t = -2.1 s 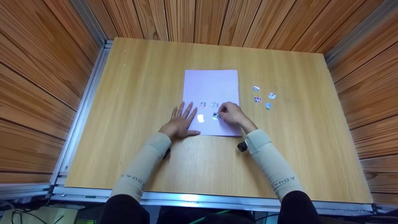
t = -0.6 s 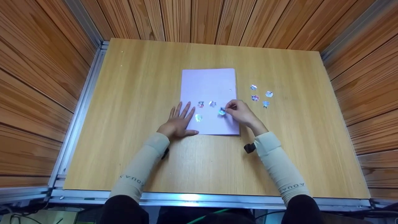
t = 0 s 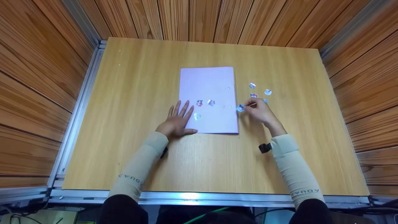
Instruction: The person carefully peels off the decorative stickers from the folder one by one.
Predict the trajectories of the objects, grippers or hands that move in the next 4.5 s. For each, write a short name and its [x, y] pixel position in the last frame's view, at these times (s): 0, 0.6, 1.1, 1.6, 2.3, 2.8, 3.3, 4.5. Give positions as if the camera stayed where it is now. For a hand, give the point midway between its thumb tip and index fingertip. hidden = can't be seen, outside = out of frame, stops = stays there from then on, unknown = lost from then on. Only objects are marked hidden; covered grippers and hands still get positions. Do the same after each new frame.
blue holographic sticker: [240, 109] [249, 111] [251, 114] stops
right hand: [247, 108] [256, 110] [257, 113] [256, 114] [258, 111] [255, 106] [242, 102] unknown

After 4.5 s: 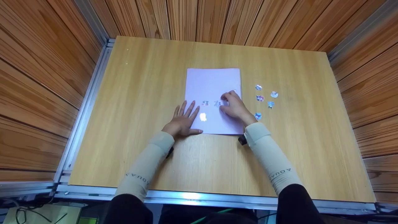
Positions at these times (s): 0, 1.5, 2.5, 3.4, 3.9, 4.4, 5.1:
purple holographic sticker: [217, 104] [217, 104] [217, 103] [217, 104] [218, 103] [222, 105] [236, 110]

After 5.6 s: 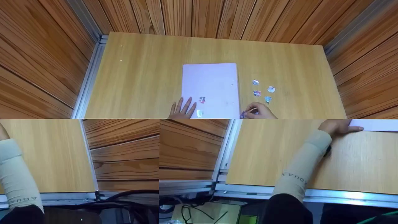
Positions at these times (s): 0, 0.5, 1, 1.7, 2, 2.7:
purple holographic sticker: [244, 114] [249, 126] stops
right hand: [249, 114] [253, 124] [255, 125] [255, 125] [254, 123] [249, 114]

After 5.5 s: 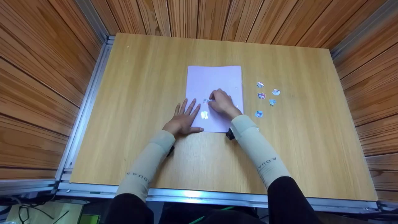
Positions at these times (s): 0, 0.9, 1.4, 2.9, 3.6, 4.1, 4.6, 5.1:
pink and teal holographic sticker: hidden [206, 101] [206, 100] [206, 101] [206, 101] [208, 101] [213, 102] [223, 107]

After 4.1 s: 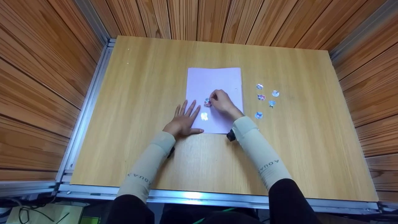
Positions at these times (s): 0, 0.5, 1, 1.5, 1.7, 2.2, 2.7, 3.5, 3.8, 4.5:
pink and teal holographic sticker: [208, 102] [213, 103] [223, 108] [235, 120] [239, 126] [242, 136] [246, 143] stops
right hand: [214, 100] [218, 102] [228, 107] [240, 119] [243, 125] [247, 134] [249, 141] [249, 141] [250, 139] [233, 117]

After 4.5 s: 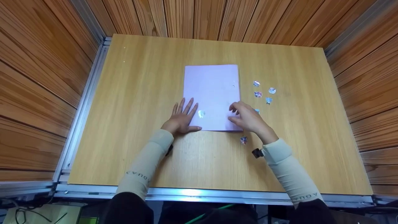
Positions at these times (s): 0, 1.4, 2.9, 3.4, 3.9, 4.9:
pale iridescent sticker: [202, 114] [202, 114] [201, 114] [202, 115] [203, 112] [220, 135]
right hand: [231, 115] [205, 112] [208, 112] [208, 111] [210, 109] [225, 134]

